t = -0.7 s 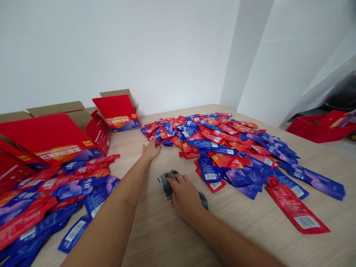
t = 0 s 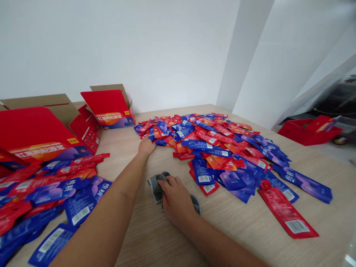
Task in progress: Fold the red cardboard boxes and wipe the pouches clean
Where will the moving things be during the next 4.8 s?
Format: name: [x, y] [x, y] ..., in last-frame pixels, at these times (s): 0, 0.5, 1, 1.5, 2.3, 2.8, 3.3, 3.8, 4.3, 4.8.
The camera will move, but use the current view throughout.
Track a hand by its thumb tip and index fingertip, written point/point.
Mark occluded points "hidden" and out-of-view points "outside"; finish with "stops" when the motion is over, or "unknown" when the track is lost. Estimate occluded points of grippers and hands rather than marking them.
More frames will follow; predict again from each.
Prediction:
grey cloth: [161, 189] [162, 190] [160, 189] [163, 186] [160, 190] [172, 183] [175, 182] [155, 197] [156, 197] [163, 194]
small red pouch: hidden hidden hidden [148, 143] [152, 215] [162, 201] [162, 202] [149, 212] [148, 211] [132, 203]
left hand: [155, 142]/[153, 138] [151, 148]/[150, 148] [153, 142]/[152, 140] [151, 151]/[153, 153] [148, 236]/[144, 215] [144, 232]/[149, 227] [140, 226]/[146, 227] [143, 224]/[144, 225] [143, 221]/[143, 224] [125, 207]/[127, 205]
right hand: [166, 193]/[157, 182] [167, 192]/[158, 181] [165, 193]/[156, 183] [168, 188]/[160, 178] [165, 199]/[154, 188] [175, 190]/[165, 181] [178, 187]/[169, 179] [161, 207]/[149, 197] [163, 205]/[151, 198] [170, 198]/[157, 189]

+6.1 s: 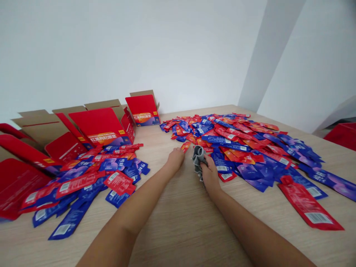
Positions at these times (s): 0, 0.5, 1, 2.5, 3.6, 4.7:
grey cloth: [199, 162] [171, 185] [173, 188] [178, 180] [184, 179] [192, 172]
small red pouch: [185, 148] [185, 178] [185, 180] [171, 189] [173, 189] [106, 165]
left hand: [182, 155]/[183, 156] [171, 191]/[170, 194] [170, 193]/[168, 194] [170, 193]/[173, 183] [169, 191]/[169, 181] [134, 167]/[132, 168]
right hand: [202, 162]/[198, 154] [179, 190]/[168, 181] [181, 191]/[171, 181] [182, 185]/[175, 179] [186, 187]/[180, 179] [196, 175]/[191, 167]

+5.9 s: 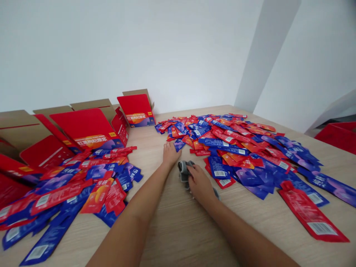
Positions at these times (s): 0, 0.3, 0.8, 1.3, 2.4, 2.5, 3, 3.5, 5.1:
grey cloth: [186, 172] [185, 173] [183, 181] [183, 183] [164, 196] [171, 192] [175, 192] [183, 185] [195, 171]
small blue pouch: [179, 145] [173, 173] [172, 193] [171, 192] [176, 190] [162, 195] [166, 197] [169, 194] [99, 181]
left hand: [180, 150]/[174, 145] [175, 182]/[171, 169] [169, 205]/[163, 180] [168, 204]/[163, 180] [162, 195]/[163, 192] [162, 195]/[163, 194] [161, 194]/[163, 195] [163, 193]/[163, 194] [171, 180]/[173, 182]
right hand: [191, 175]/[185, 166] [190, 180]/[182, 168] [186, 190]/[179, 182] [183, 193]/[175, 186] [172, 205]/[160, 191] [177, 198]/[169, 187] [178, 198]/[174, 193] [185, 193]/[181, 188] [199, 171]/[192, 164]

